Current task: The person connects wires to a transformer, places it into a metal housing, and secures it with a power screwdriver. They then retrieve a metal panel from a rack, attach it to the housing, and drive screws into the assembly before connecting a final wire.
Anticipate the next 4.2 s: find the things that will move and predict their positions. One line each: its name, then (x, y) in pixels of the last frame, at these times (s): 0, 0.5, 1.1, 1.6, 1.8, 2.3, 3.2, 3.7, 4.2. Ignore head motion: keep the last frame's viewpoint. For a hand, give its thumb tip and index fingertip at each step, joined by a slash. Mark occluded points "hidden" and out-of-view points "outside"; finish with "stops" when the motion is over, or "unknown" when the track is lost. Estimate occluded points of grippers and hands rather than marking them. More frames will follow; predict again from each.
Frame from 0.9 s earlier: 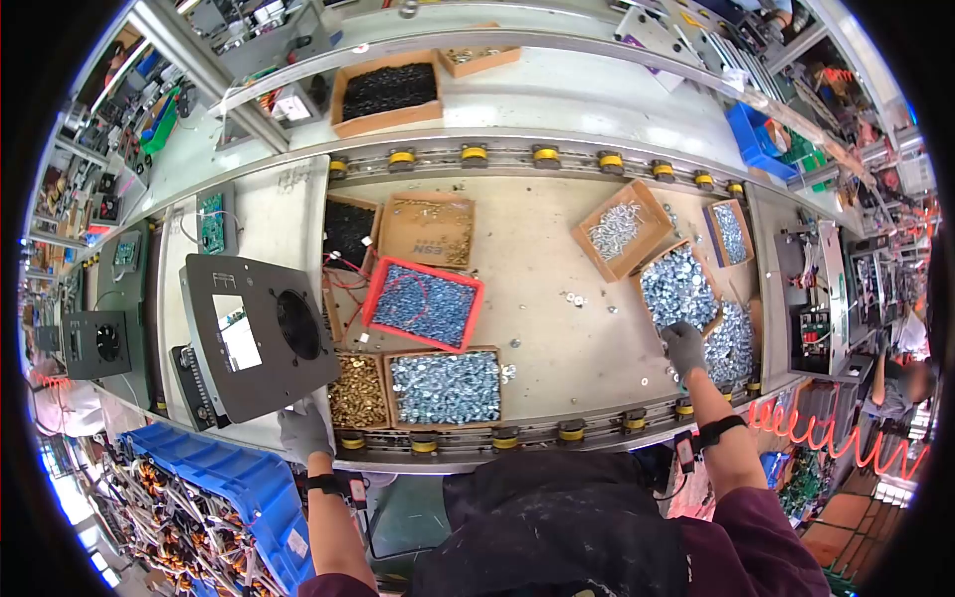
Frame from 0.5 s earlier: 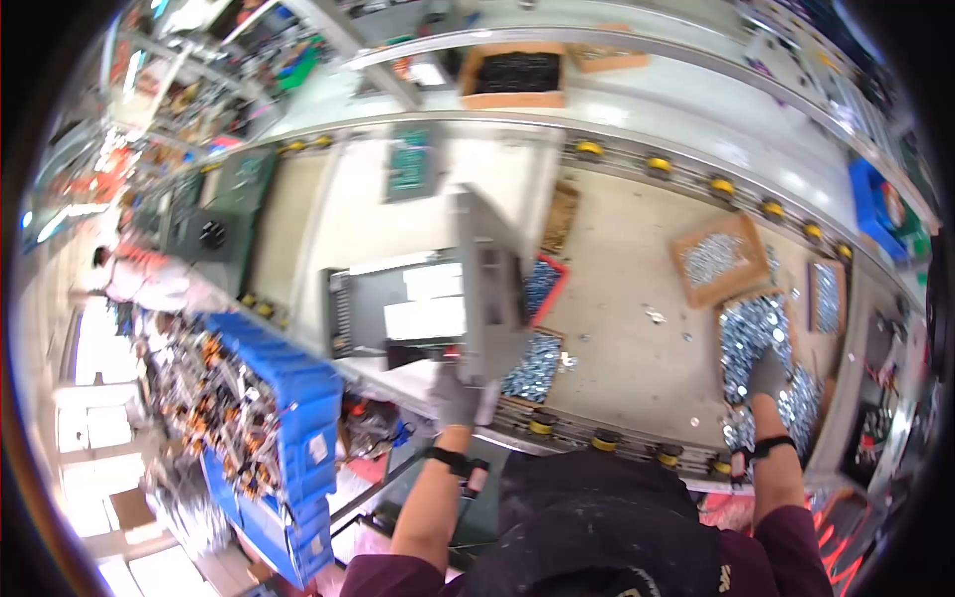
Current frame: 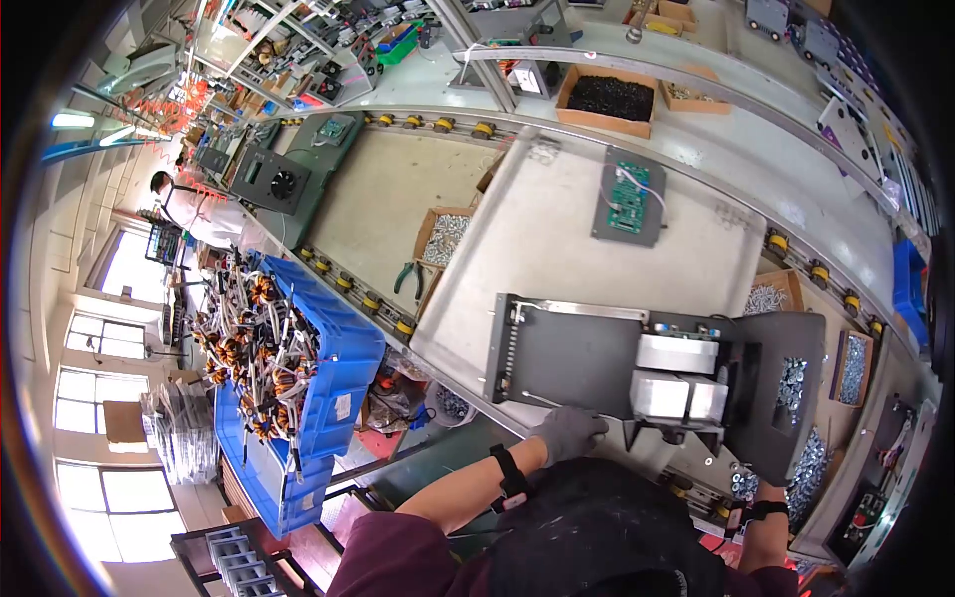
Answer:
white conveyor pallet: (589, 284) (657, 303) (656, 311) stops
dark metal housing: (664, 373) (725, 400) stops
red wire with white connector: hidden hidden (522, 151) (565, 306) (517, 355) (536, 384) (523, 418) (514, 440) (465, 404)
handful of silver fasteners: hidden hidden hidden (572, 299) (550, 346) (625, 425) (551, 438) (553, 452) (593, 484)
left hand: (595, 438)/(603, 426) (594, 366)/(603, 352) (522, 172)/(514, 170) (530, 330)/(532, 313) (531, 337)/(544, 312) (521, 356)/(531, 346) (548, 433)/(550, 427) (542, 430)/(540, 441) (383, 356)/(379, 352)
right hand: (774, 430)/(777, 429) (745, 512)/(748, 509) (674, 497)/(688, 492) (574, 304)/(576, 301) (546, 353)/(554, 337) (621, 429)/(632, 419) (557, 447)/(558, 427) (543, 458)/(544, 436) (574, 483)/(572, 470)

